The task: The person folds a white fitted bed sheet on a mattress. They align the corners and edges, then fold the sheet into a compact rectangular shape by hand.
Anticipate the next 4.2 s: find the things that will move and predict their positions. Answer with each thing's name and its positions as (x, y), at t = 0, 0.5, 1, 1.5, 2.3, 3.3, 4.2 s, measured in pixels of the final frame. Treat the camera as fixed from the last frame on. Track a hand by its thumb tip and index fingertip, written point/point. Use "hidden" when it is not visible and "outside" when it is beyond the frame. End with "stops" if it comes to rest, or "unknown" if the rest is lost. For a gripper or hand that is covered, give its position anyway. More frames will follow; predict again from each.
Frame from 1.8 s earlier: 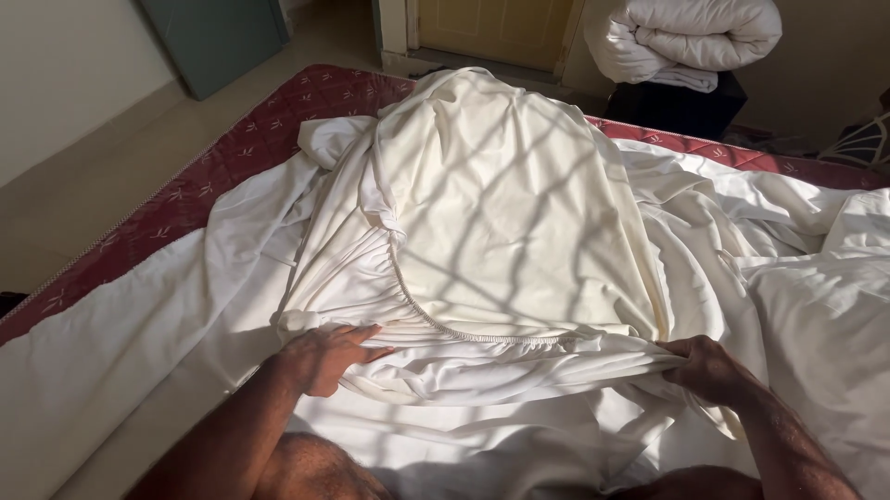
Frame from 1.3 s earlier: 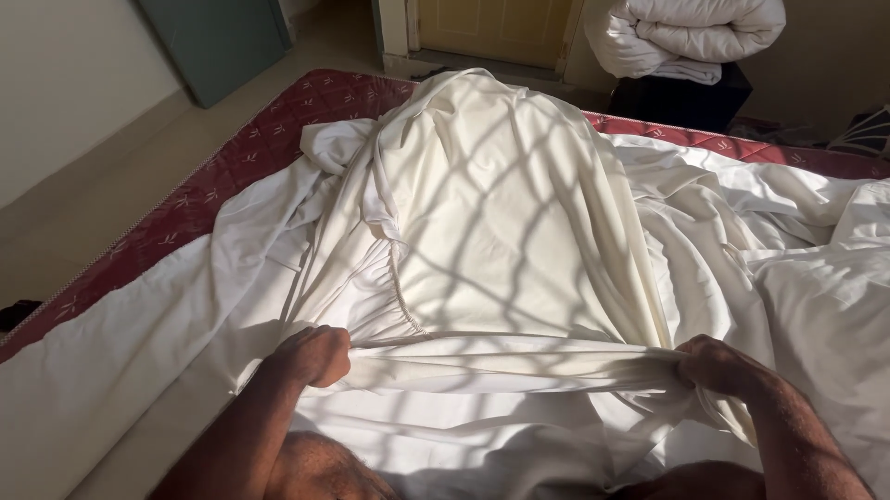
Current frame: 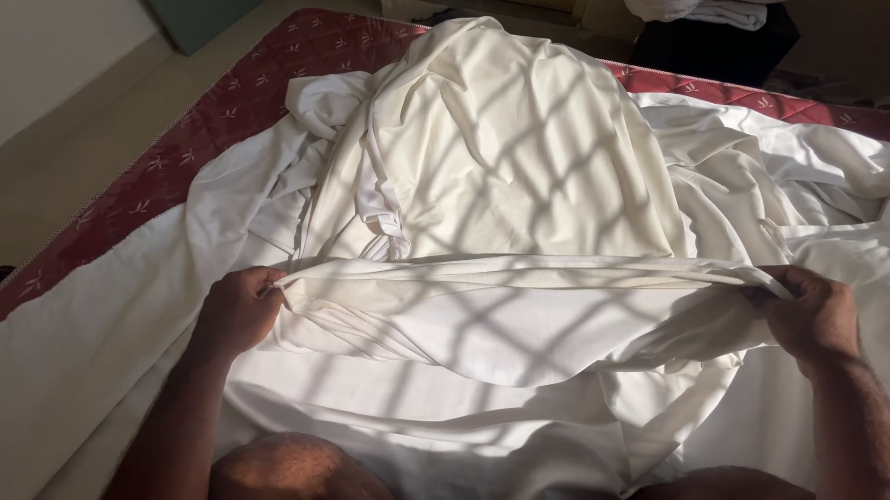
left hand: (279, 299)/(283, 285) (302, 302)/(268, 319) (293, 283)/(286, 279) (298, 304)/(280, 301) (298, 283)/(282, 297) (347, 268)/(352, 271) (322, 252)/(321, 253)
right hand: (747, 290)/(754, 279) (700, 311)/(706, 326) (666, 327)/(671, 332) (721, 354)/(736, 352) (705, 318)/(721, 343) (553, 325)/(570, 317) (406, 238)/(417, 245)

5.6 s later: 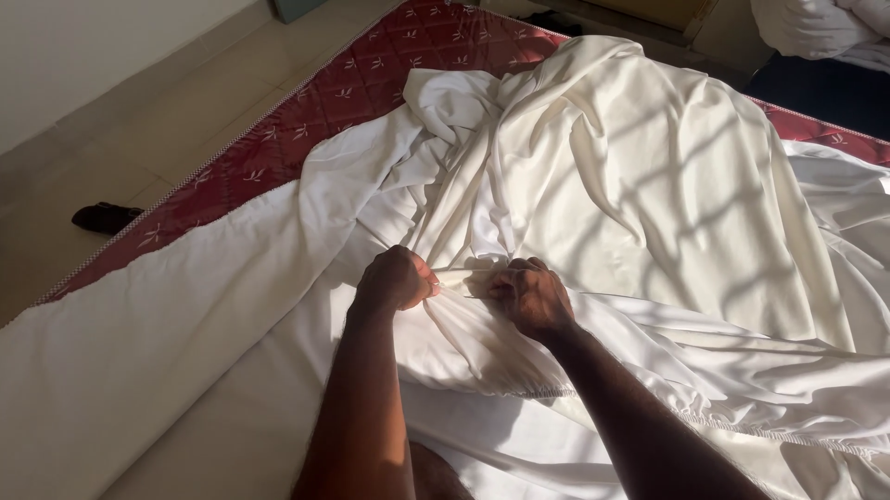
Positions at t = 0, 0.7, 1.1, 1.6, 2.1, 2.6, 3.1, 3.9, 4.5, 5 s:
white fitted bed sheet: (612, 261) (611, 258) (612, 256) (613, 256) (617, 264) (638, 265) (646, 263) (648, 268) (652, 272) (662, 274)
left hand: (431, 298)/(425, 292) (437, 259)/(435, 256) (436, 272)/(430, 273) (431, 281)/(432, 273) (436, 284)/(426, 282) (448, 269)/(430, 280) (446, 268)/(431, 269) (590, 358)/(555, 291) (553, 378)/(611, 349) (619, 362)/(599, 299)
right hand: (495, 288)/(491, 284) (515, 258)/(519, 259) (520, 277)/(533, 276) (548, 276)/(566, 290) (614, 299)/(619, 285) (705, 317)/(707, 297) (751, 335)/(768, 300) (702, 369)/(740, 336) (622, 450)/(610, 420) (663, 392)/(696, 343)

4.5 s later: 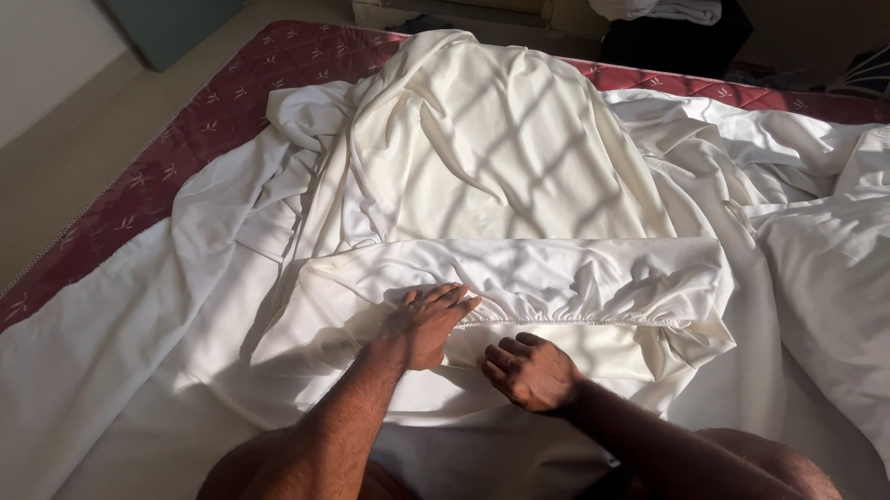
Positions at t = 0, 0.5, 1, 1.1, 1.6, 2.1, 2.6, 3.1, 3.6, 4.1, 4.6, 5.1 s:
white fitted bed sheet: (489, 225) (492, 224) (494, 223) (491, 224) (491, 230) (478, 233) (483, 231) (486, 219) (485, 203) (484, 209) (497, 256) (498, 238)
left hand: (431, 341)/(475, 300) (479, 309)/(454, 261) (444, 300)/(395, 257) (446, 290)/(406, 258) (405, 288)/(352, 255) (439, 341)/(424, 273) (334, 369)/(398, 307) (298, 326)/(344, 294) (306, 289)/(307, 272) (304, 306)/(303, 294) (294, 358)/(268, 338) (284, 339)/(273, 311)
right hand: (501, 384)/(487, 362) (515, 323)/(530, 275) (579, 295)/(613, 265) (571, 283)/(602, 250) (628, 286)/(667, 269) (574, 339)/(583, 266) (647, 392)/(615, 299) (653, 341)/(624, 297) (672, 290)/(674, 281) (686, 291)/(686, 303) (699, 333)/(705, 349) (693, 292)/(694, 292)

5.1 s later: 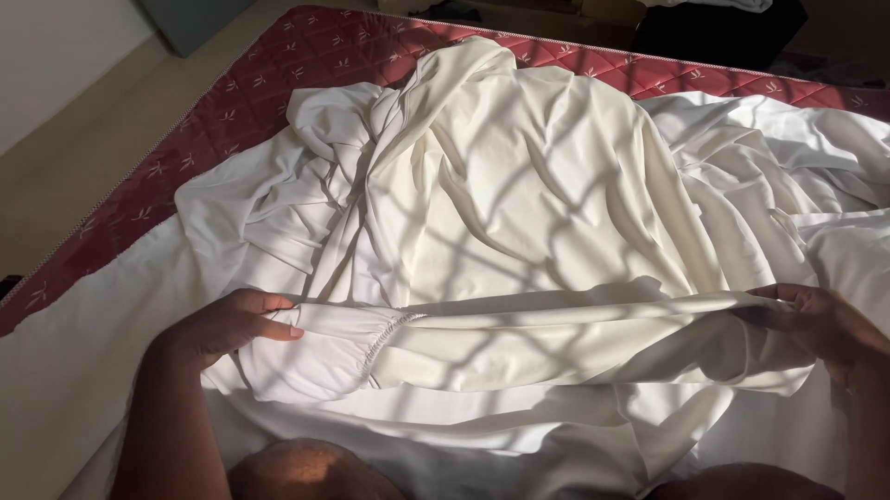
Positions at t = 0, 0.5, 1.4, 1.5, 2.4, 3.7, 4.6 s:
white fitted bed sheet: (526, 243) (517, 225) (517, 220) (517, 220) (521, 237) (521, 224) (513, 213)
left hand: (297, 345)/(287, 313) (321, 265)/(307, 272) (333, 284)/(309, 277) (334, 278)/(336, 278) (304, 250)/(300, 269) (431, 305)/(379, 231) (408, 234)/(399, 239)
right hand: (743, 309)/(742, 308) (703, 284)/(718, 277) (723, 293)/(736, 305) (726, 277)/(741, 288) (731, 265)/(770, 274) (513, 334)/(546, 266) (440, 240)/(452, 231)

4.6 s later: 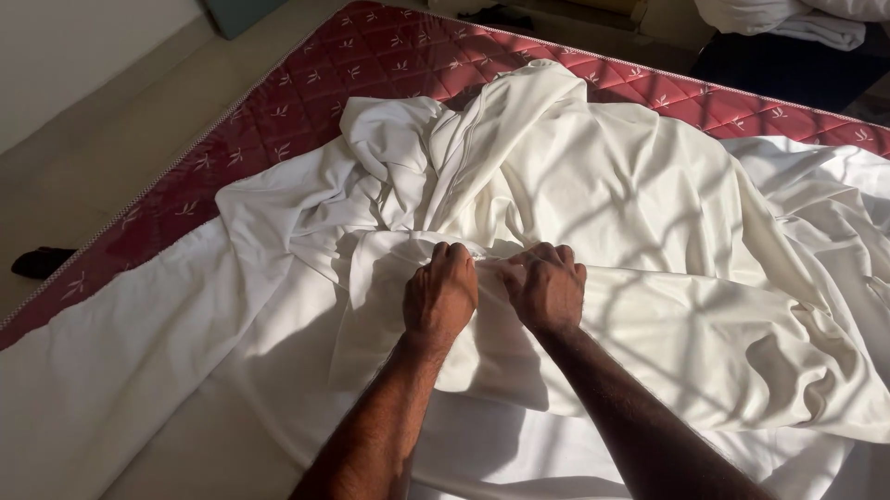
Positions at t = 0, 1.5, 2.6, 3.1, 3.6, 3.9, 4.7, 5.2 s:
white fitted bed sheet: (591, 257) (597, 278) (593, 264) (599, 271) (616, 278) (605, 274) (602, 273) (593, 279)
left hand: (471, 265)/(460, 270) (382, 300)/(337, 302) (482, 312)/(466, 269) (472, 319)/(464, 277) (532, 419)/(512, 322) (517, 433)/(522, 329) (488, 374)/(538, 350) (464, 391)/(527, 371)
right hand: (502, 274)/(516, 265) (455, 363)/(467, 316) (495, 361)/(520, 291) (685, 372)/(716, 323) (645, 412)/(671, 342) (678, 387)/(718, 342) (787, 444)/(771, 361) (817, 392)/(841, 392)

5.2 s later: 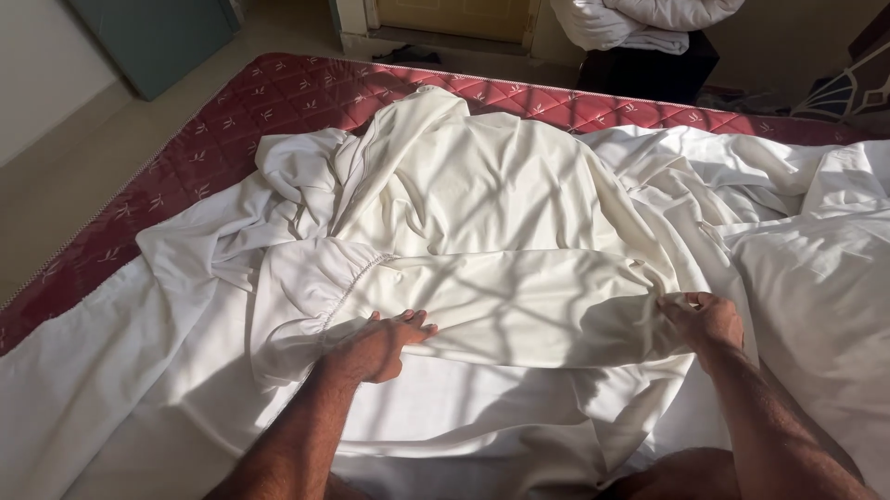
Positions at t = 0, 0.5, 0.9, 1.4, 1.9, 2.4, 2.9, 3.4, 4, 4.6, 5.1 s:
white fitted bed sheet: (476, 246) (457, 247) (459, 248) (460, 247) (462, 245) (476, 241) (473, 242) (470, 238) stops
left hand: (377, 354)/(431, 330) (425, 371)/(421, 332) (425, 354)/(419, 334) (428, 339)/(425, 330) (393, 304)/(386, 268) (394, 304)/(381, 268) (416, 303)/(382, 265) (422, 306)/(384, 263) (422, 313)/(387, 271) (433, 306)/(401, 261) (464, 338)/(434, 269)
right hand: (660, 303)/(681, 301) (591, 341)/(590, 344) (599, 320)/(599, 319) (596, 292)/(596, 302) (622, 258)/(621, 283) (660, 245)/(667, 264) (662, 268)/(667, 250) (610, 277)/(618, 252) (584, 286)/(607, 242) (565, 276)/(595, 235) (471, 325)/(486, 275)

